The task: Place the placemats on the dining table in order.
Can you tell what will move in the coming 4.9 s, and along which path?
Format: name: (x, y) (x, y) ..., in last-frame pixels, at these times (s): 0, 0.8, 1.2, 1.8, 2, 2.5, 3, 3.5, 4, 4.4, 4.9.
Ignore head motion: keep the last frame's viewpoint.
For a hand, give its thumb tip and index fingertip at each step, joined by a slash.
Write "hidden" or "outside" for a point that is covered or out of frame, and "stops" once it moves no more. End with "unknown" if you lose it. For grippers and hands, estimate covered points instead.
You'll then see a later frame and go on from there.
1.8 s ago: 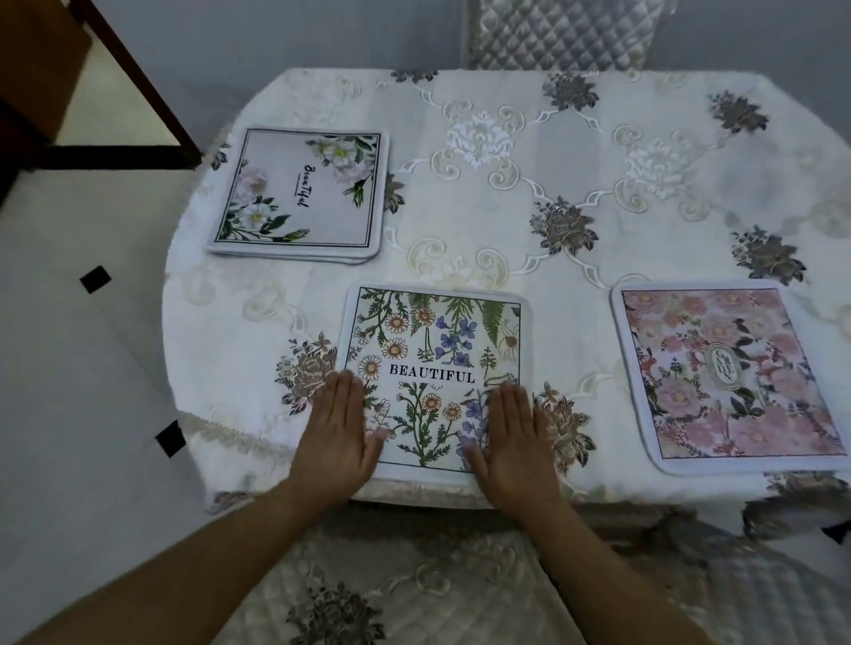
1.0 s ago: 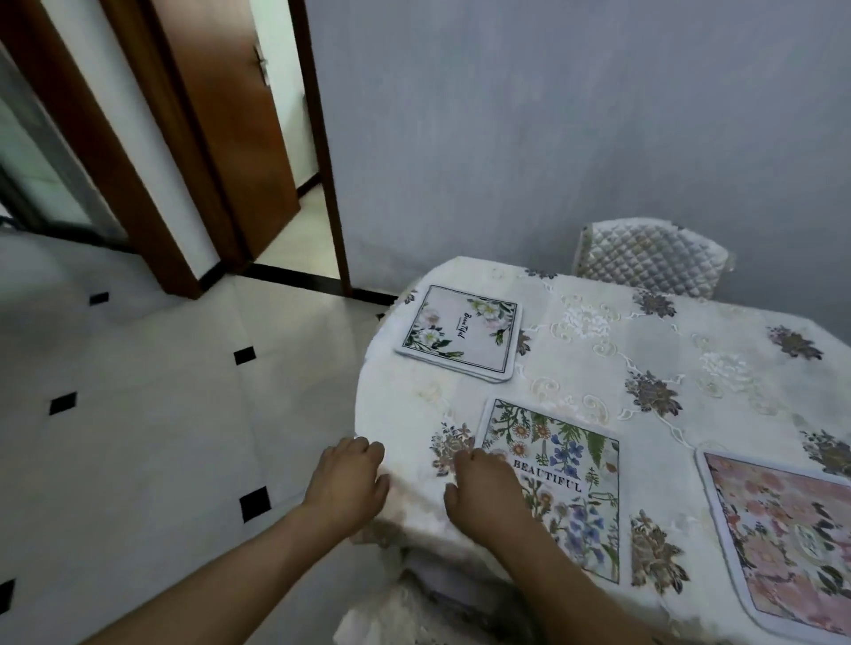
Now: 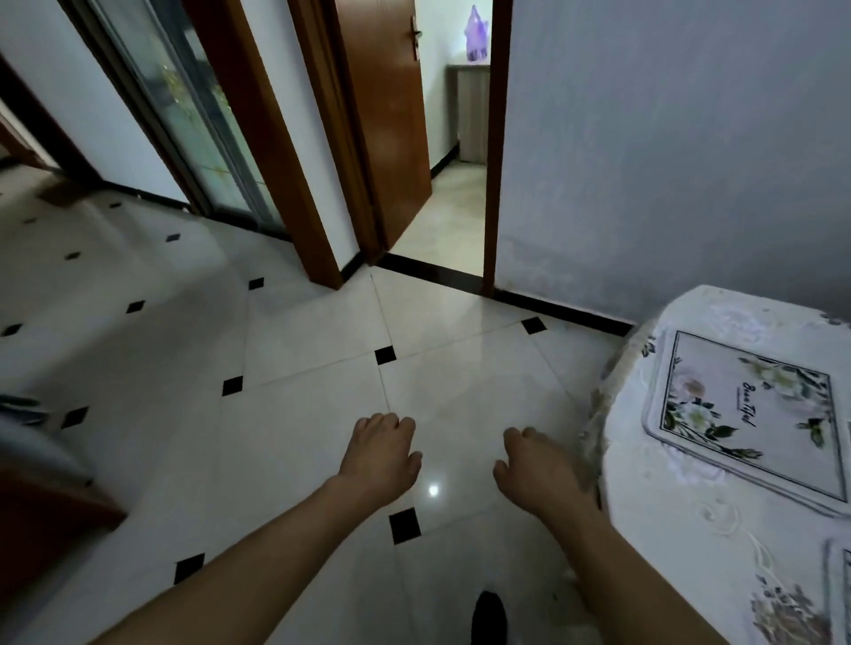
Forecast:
white placemat with corner flowers: (749, 408) (749, 408) (749, 408) (734, 402) (735, 402) (756, 389) (811, 302) (837, 221) outside outside outside
left hand: (420, 447)/(407, 436) (545, 271)/(544, 266) (663, 305)/(672, 300) (695, 338)/(708, 332) (699, 337)/(706, 334) (733, 322)/(728, 311) (754, 243)/(746, 235) (785, 167)/(775, 170) outside outside outside
right hand: (496, 457)/(510, 451) (593, 313)/(610, 320) (692, 369)/(707, 380) (694, 413)/(706, 430) (697, 412)/(699, 430) (757, 425)/(741, 416) (834, 336)/(810, 338) (846, 236)/(823, 238) outside outside outside

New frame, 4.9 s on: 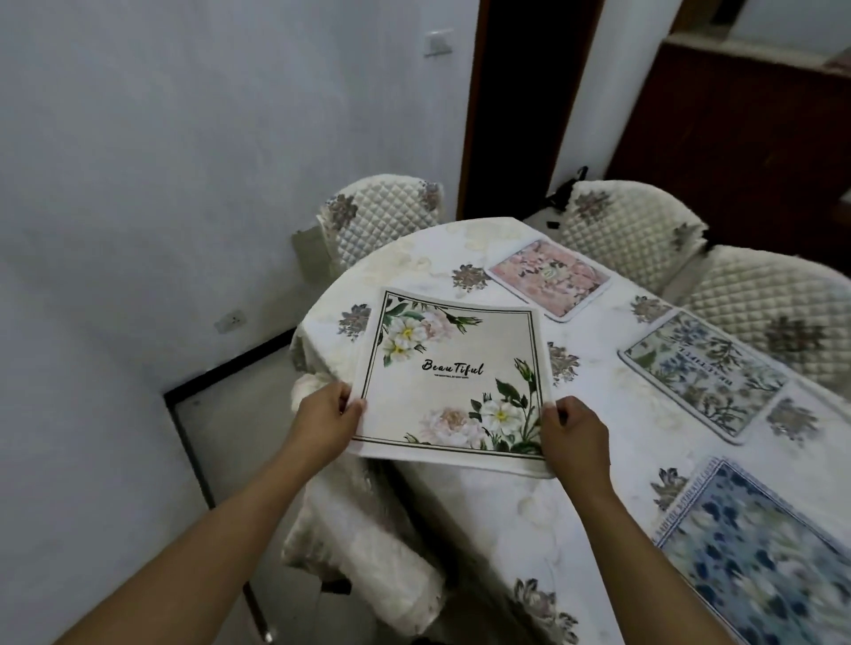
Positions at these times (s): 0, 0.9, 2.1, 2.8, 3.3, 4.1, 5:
white placemat with corner flowers: (452, 378) (460, 382) (461, 391) stops
left hand: (360, 400)/(351, 411) (403, 358)/(392, 357) (430, 390)/(437, 365) (475, 357)/(486, 338) (419, 386)/(424, 363) (412, 380)/(425, 365) (561, 527)/(562, 504)
right hand: (552, 405)/(556, 430) (496, 443)/(486, 453) (458, 432)/(485, 423) (504, 377)/(526, 367) (453, 438)/(482, 426) (464, 441)/(472, 445) outside

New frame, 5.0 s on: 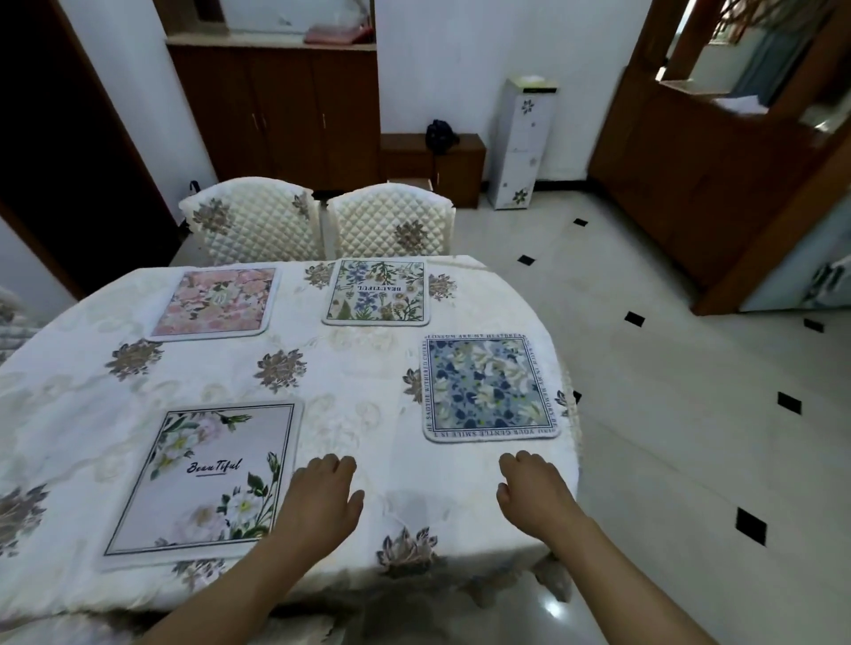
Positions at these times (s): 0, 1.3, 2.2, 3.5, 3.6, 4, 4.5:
blue floral placemat: (487, 386) (487, 386) (488, 385) (514, 286) (518, 272) (533, 193) (521, 156)
left hand: (361, 491)/(351, 474) (495, 480)/(480, 470) (530, 422)/(526, 430) (531, 320)/(541, 327) (531, 299)/(539, 307) (530, 204)/(538, 210) (508, 160)/(513, 161)
right hand: (502, 480)/(508, 476) (547, 385)/(547, 385) (498, 332)/(489, 332) (550, 245)/(553, 251) (555, 236)/(559, 242) (571, 176)/(577, 179) (558, 144)/(562, 148)

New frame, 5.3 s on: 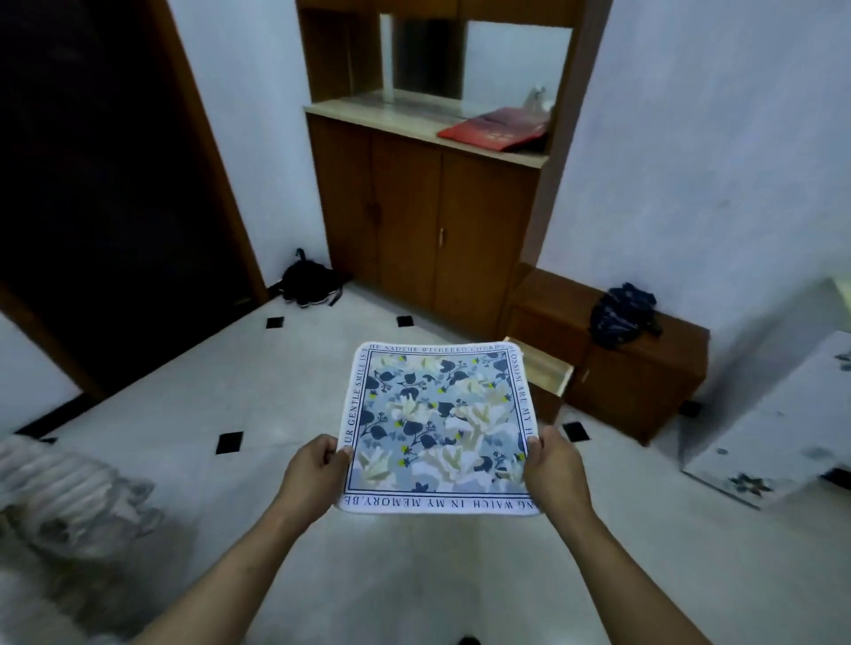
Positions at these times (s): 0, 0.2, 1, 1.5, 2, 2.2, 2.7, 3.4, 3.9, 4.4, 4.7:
blue floral placemat: (437, 426) (370, 353) (186, 246) (20, 226) outside outside outside outside outside outside outside
left hand: (346, 450)/(339, 470) (291, 398)/(288, 414) (130, 288)/(131, 296) outside outside outside outside outside outside outside outside
right hand: (535, 436)/(535, 453) (449, 346)/(454, 358) (255, 239)/(260, 246) (84, 217)/(93, 221) outside outside outside outside outside outside outside

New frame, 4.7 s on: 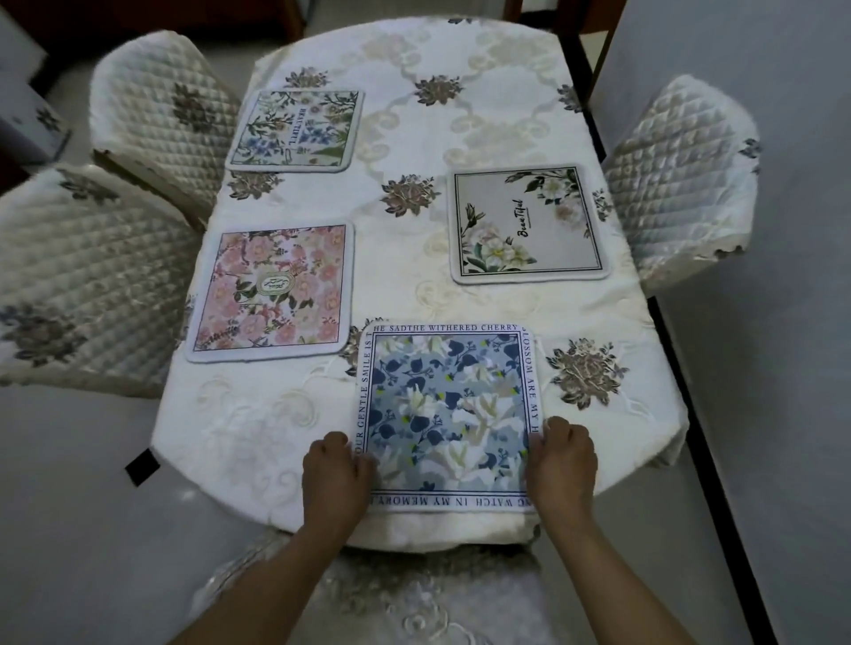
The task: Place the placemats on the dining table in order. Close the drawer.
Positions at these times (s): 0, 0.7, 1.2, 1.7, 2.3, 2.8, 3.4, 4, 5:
blue floral placemat: (447, 414) (448, 412) (450, 418) (451, 417) (445, 416) (428, 376) (428, 376) hidden hidden
left hand: (360, 455)/(346, 454) (379, 462)/(367, 427) (433, 348)/(427, 318) (398, 367)/(385, 335) (390, 480)/(377, 441) (173, 521)/(161, 499) outside outside outside
right hand: (541, 442)/(552, 439) (493, 467)/(506, 426) (439, 350)/(435, 317) (502, 361)/(516, 328) (509, 488)/(527, 446) (338, 472)/(353, 456) outside outside outside

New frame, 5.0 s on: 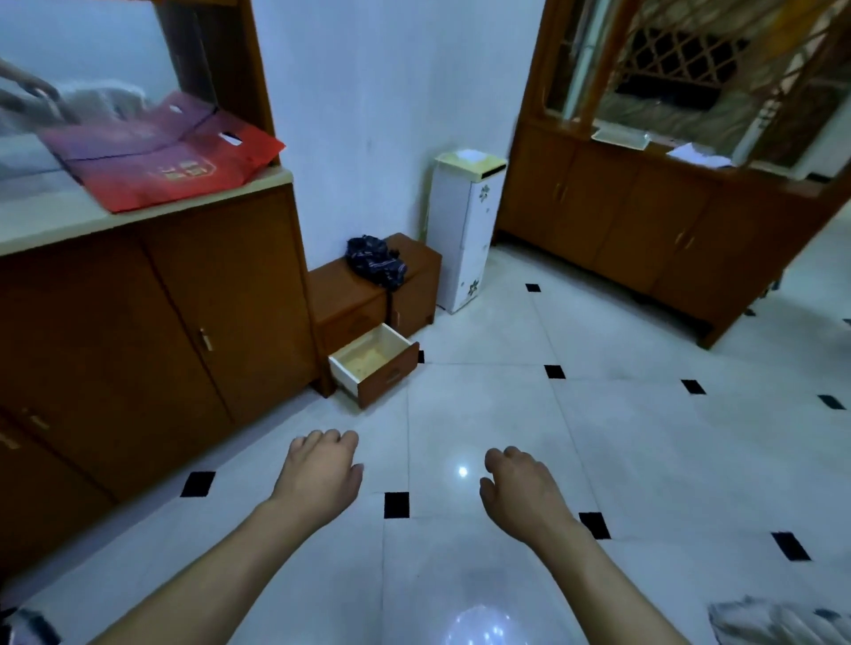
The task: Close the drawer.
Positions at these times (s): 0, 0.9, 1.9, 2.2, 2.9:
left hand: (362, 457)/(352, 447) (393, 290)/(385, 288) (395, 318)/(396, 318) (380, 356)/(382, 370) (365, 352)/(365, 361)
right hand: (486, 473)/(495, 476) (446, 268)/(448, 268) (421, 295)/(421, 297) (417, 334)/(419, 332) (390, 335)/(390, 345)

